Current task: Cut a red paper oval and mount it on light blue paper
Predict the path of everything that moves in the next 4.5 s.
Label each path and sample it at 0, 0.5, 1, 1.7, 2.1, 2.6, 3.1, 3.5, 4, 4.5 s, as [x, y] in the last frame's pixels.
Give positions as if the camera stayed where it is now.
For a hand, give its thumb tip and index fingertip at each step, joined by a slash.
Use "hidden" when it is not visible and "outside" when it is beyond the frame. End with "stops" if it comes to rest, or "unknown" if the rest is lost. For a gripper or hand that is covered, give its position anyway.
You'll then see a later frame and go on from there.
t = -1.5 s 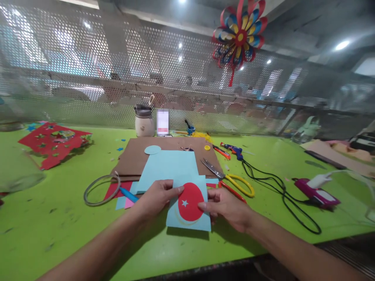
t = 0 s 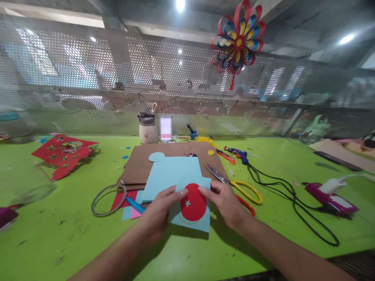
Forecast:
light blue paper with red oval: [192, 203] [189, 194] [185, 190] [177, 181] [177, 174] [176, 176] [177, 178] [177, 178] [177, 178] [180, 181]
scissors with red and yellow handles: [232, 184] [232, 184] [230, 185] [243, 184] [214, 198] [208, 197] stops
left hand: [190, 191]/[190, 192] [187, 188]/[190, 193] [180, 183]/[181, 187] [173, 177]/[174, 177] [173, 173]/[173, 171] [177, 174]/[177, 169] [175, 176]/[177, 169] [176, 176]/[178, 171] [175, 176]/[178, 171] [180, 178]/[184, 174]
right hand: [198, 187]/[194, 186] [214, 184]/[212, 191] [241, 203]/[230, 190] [241, 192]/[232, 177] [207, 202]/[202, 198] [207, 206]/[198, 201] [208, 207]/[199, 205] stops

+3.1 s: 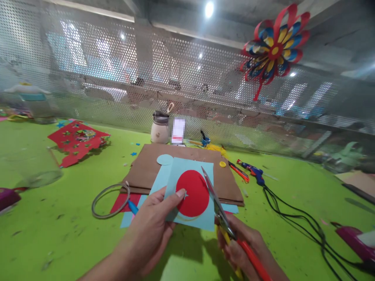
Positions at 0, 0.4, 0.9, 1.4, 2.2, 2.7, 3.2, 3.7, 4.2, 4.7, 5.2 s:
light blue paper with red oval: [192, 194] [192, 195] [192, 195] [195, 199] [197, 199] [196, 199] [196, 199] [196, 200] [198, 203] [197, 204] [195, 204]
left hand: [191, 192]/[193, 183] [192, 193]/[193, 185] [191, 193]/[193, 185] [196, 196]/[200, 190] [195, 195]/[202, 190] [199, 198]/[201, 190] [200, 197]/[201, 188] [201, 198]/[200, 190] [202, 202]/[203, 195] [201, 202]/[201, 191] [197, 198]/[199, 190]

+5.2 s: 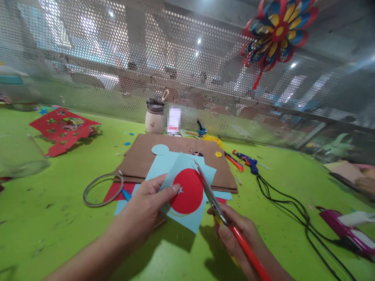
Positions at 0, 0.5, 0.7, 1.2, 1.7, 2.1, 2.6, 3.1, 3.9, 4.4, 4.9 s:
light blue paper with red oval: [187, 192] [190, 196] [190, 196] [189, 197] [187, 197] [184, 197] [185, 203] [181, 204] [179, 207] stops
scissors with red and yellow handles: [223, 219] [225, 219] [225, 219] [225, 219] [225, 220] [225, 222] [226, 222] [225, 224] stops
left hand: [190, 186]/[193, 179] [192, 192]/[195, 184] [191, 193]/[196, 185] [190, 191]/[195, 183] [189, 191]/[192, 181] [190, 189]/[190, 180] [194, 195]/[191, 192] [187, 194]/[183, 195] [182, 195]/[179, 197] stops
right hand: [218, 225]/[208, 221] [219, 228]/[209, 223] [220, 227]/[209, 224] [219, 226]/[208, 219] [219, 225]/[208, 222] [217, 227]/[209, 223] [220, 229]/[207, 218] [216, 235]/[207, 222] [217, 242]/[206, 224] stops

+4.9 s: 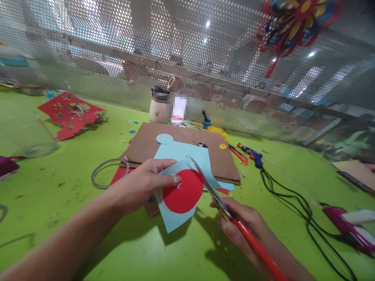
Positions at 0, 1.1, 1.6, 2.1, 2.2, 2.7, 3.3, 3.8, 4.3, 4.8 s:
light blue paper with red oval: [182, 192] [180, 197] [180, 197] [175, 195] stops
left hand: [187, 180]/[182, 181] [185, 184]/[184, 185] [186, 184]/[183, 186] [186, 181]/[179, 173] [185, 180]/[177, 169] [186, 179]/[184, 153] stops
right hand: [217, 226]/[211, 213] [220, 227]/[210, 216] [219, 227]/[210, 218] [217, 233]/[212, 222] [216, 231]/[212, 222] [221, 229]/[209, 217] [220, 229]/[209, 216] [221, 228]/[208, 217] [223, 229]/[208, 217] [222, 228]/[209, 220]

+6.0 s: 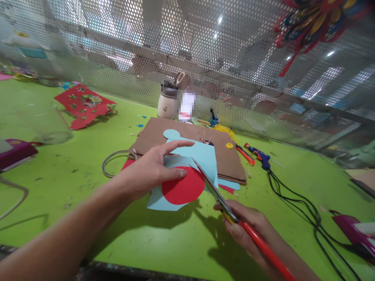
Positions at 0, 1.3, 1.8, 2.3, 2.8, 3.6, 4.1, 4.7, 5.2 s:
light blue paper with red oval: [181, 185] [177, 187] [178, 188] [174, 185] [197, 195] [210, 166] [165, 127] [174, 139] [184, 148]
scissors with red and yellow handles: [232, 217] [231, 218] [234, 223] [288, 240] [235, 179] [243, 167] [233, 185] [216, 198] [219, 189]
left hand: [191, 175]/[193, 146] [186, 175]/[190, 145] [186, 176]/[192, 145] [182, 175]/[188, 143] [212, 186]/[215, 162] [216, 173]/[211, 175] [172, 133]/[168, 132] [180, 142]/[178, 144] [192, 153]/[189, 151]
right hand: [226, 225]/[215, 217] [227, 227]/[214, 220] [229, 235]/[216, 225] [281, 252]/[265, 235] [216, 194]/[216, 164] [226, 169]/[230, 154] [243, 182]/[210, 188] [218, 193]/[202, 208] [220, 188]/[201, 195]

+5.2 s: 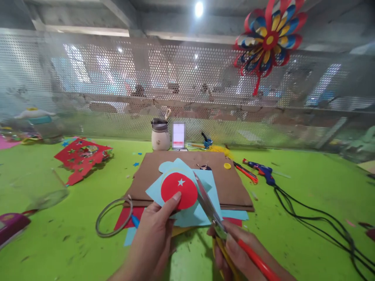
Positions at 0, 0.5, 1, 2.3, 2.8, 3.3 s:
light blue paper with red oval: [178, 190] [185, 197] stops
left hand: [186, 196]/[184, 192] [193, 201]/[194, 199] [191, 197]/[196, 198] [189, 197]/[193, 194] [191, 200]/[192, 201] [191, 201]/[190, 203]
right hand: [222, 235]/[207, 241] [225, 241]/[207, 237] [223, 244]/[208, 241] [227, 240]/[212, 243] [227, 243]/[209, 243] [230, 243]/[213, 245]

